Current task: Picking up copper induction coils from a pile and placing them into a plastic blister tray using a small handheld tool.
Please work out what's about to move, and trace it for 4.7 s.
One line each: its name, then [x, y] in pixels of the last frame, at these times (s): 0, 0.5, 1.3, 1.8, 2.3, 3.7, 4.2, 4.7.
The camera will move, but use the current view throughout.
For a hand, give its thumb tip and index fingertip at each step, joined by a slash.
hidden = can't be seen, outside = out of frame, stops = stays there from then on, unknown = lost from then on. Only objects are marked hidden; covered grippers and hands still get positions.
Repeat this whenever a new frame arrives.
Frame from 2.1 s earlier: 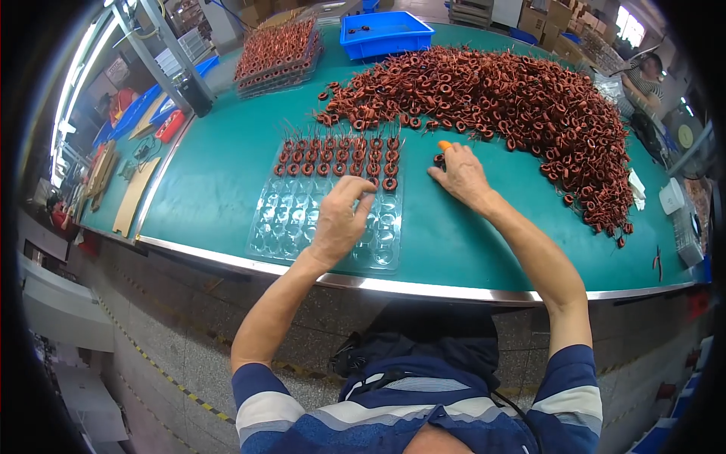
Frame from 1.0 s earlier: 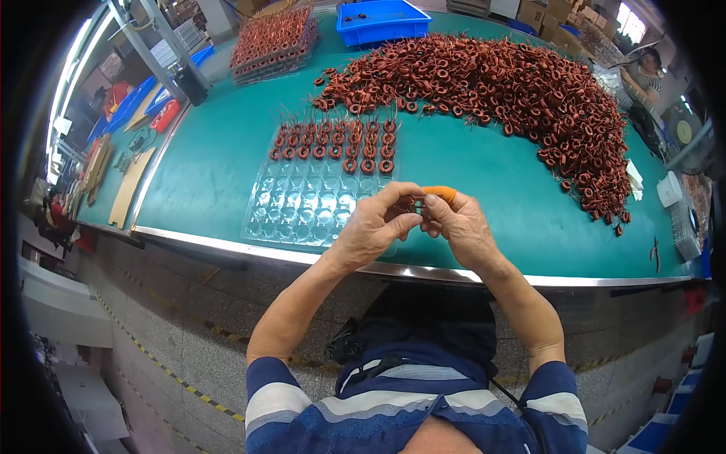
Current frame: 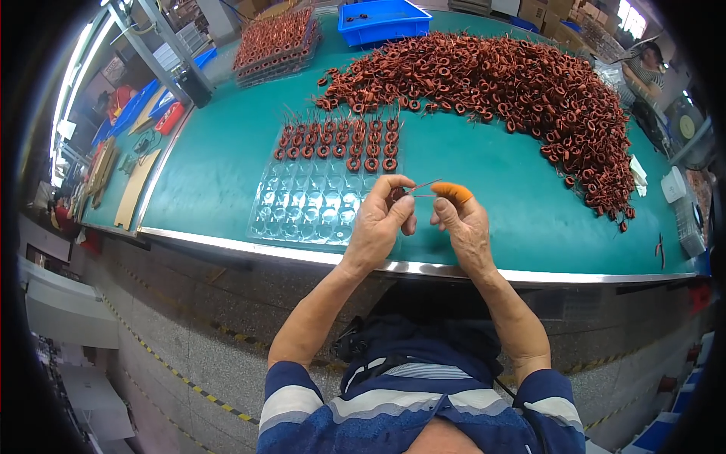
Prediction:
copper ring coil with wire leads: [398, 195] [405, 205] [416, 229] [424, 224] [420, 236] [411, 234] [417, 237] [421, 255]
left hand: [411, 199]/[413, 188] [417, 210]/[415, 194] [427, 230]/[432, 228] [431, 228]/[429, 217] [412, 250]/[418, 239] [419, 232]/[420, 210] [424, 234]/[435, 234] [429, 247]/[436, 260]
right hand: [439, 196]/[430, 193] [450, 192]/[435, 207] [441, 219]/[447, 210] [443, 218]/[438, 230] [435, 223]/[433, 235] [436, 224]/[431, 231] [455, 216]/[447, 206] [464, 237]/[447, 237]

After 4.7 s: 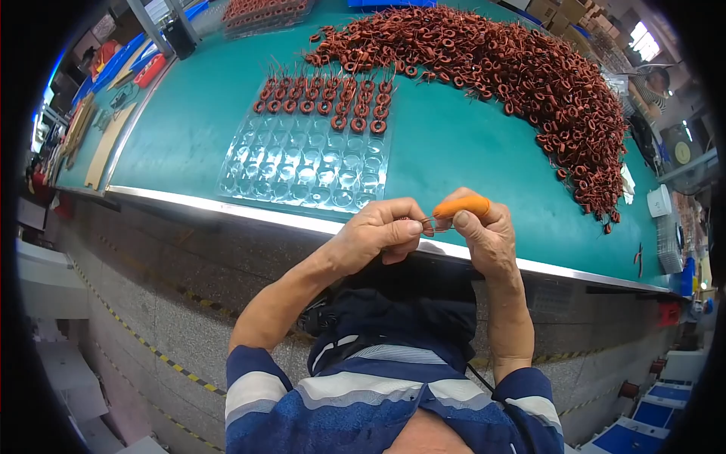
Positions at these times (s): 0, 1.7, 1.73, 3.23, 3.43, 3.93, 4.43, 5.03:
copper ring coil with wire leads: [417, 226] [385, 212] [383, 210] [299, 106] stops
copper ring coil with wire leads: hidden hidden hidden hidden hidden hidden [459, 125] [395, 159]
clear plastic blister tray: [311, 141] [311, 141] [311, 141] [311, 137] [311, 134] [295, 139] [284, 132] [284, 132]
left hand: [418, 219]/[423, 234] [396, 212]/[403, 209] [396, 212]/[403, 208] [308, 229]/[314, 171] [307, 227]/[314, 169] [280, 224]/[280, 169] [288, 194]/[280, 152] [396, 161]/[397, 149]
right hand: [459, 213]/[438, 211] [417, 200]/[415, 198] [417, 199]/[415, 197] [458, 133]/[455, 124] [440, 86]/[431, 71] [446, 111]/[436, 100] [448, 129]/[450, 121] [419, 145]/[423, 158]

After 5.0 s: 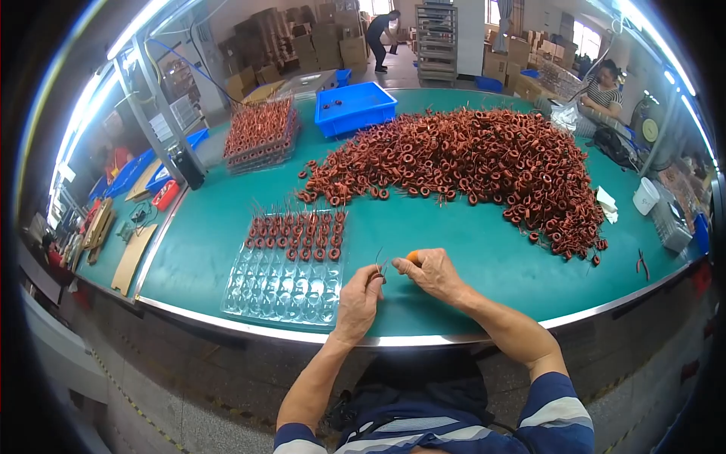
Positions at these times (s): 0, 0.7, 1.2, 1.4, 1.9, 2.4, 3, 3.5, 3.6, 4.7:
left hand: [378, 278]/[378, 267] [388, 279]/[395, 277] [381, 266]/[392, 273] [378, 263]/[389, 265] [388, 272]/[386, 259] [383, 277]/[386, 267] [384, 285]/[389, 278] [382, 285]/[392, 281] [383, 284]/[393, 280] [393, 285]/[391, 278]
right hand: [393, 260]/[402, 268] [393, 265]/[393, 266] [398, 263]/[396, 254] [401, 249]/[393, 253] [396, 257]/[393, 268] [401, 252]/[399, 248] [398, 266]/[391, 267] [396, 270]/[396, 267] [396, 268]/[398, 268] [398, 260]/[390, 268]

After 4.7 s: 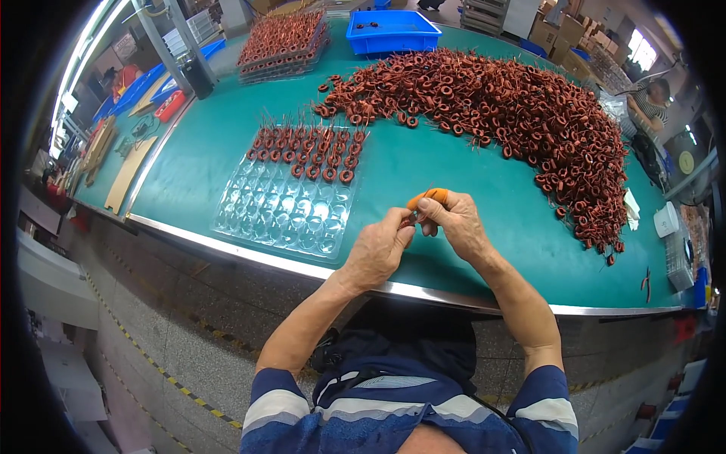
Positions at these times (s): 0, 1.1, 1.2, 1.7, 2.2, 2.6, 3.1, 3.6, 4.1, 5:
copper ring coil with wire leads: [410, 219] [405, 220] [407, 220] [407, 210] [407, 208] [408, 207] [406, 211] [406, 215] [411, 219] [282, 164]
left hand: [411, 226]/[409, 218] [405, 239]/[406, 220] [404, 238]/[405, 221] [416, 219]/[413, 207] [408, 205]/[416, 204] [407, 202]/[417, 205] [407, 204]/[414, 199] [416, 218]/[410, 208] [417, 223]/[413, 212] [280, 158]/[278, 154]
right hand: [422, 199]/[411, 207] [415, 210]/[417, 219] [416, 211]/[419, 218] [429, 199]/[429, 206] [420, 206]/[416, 208] [422, 205]/[423, 205] [438, 187]/[426, 195] [421, 212]/[439, 184] [424, 206]/[425, 207] [419, 200]/[411, 209]

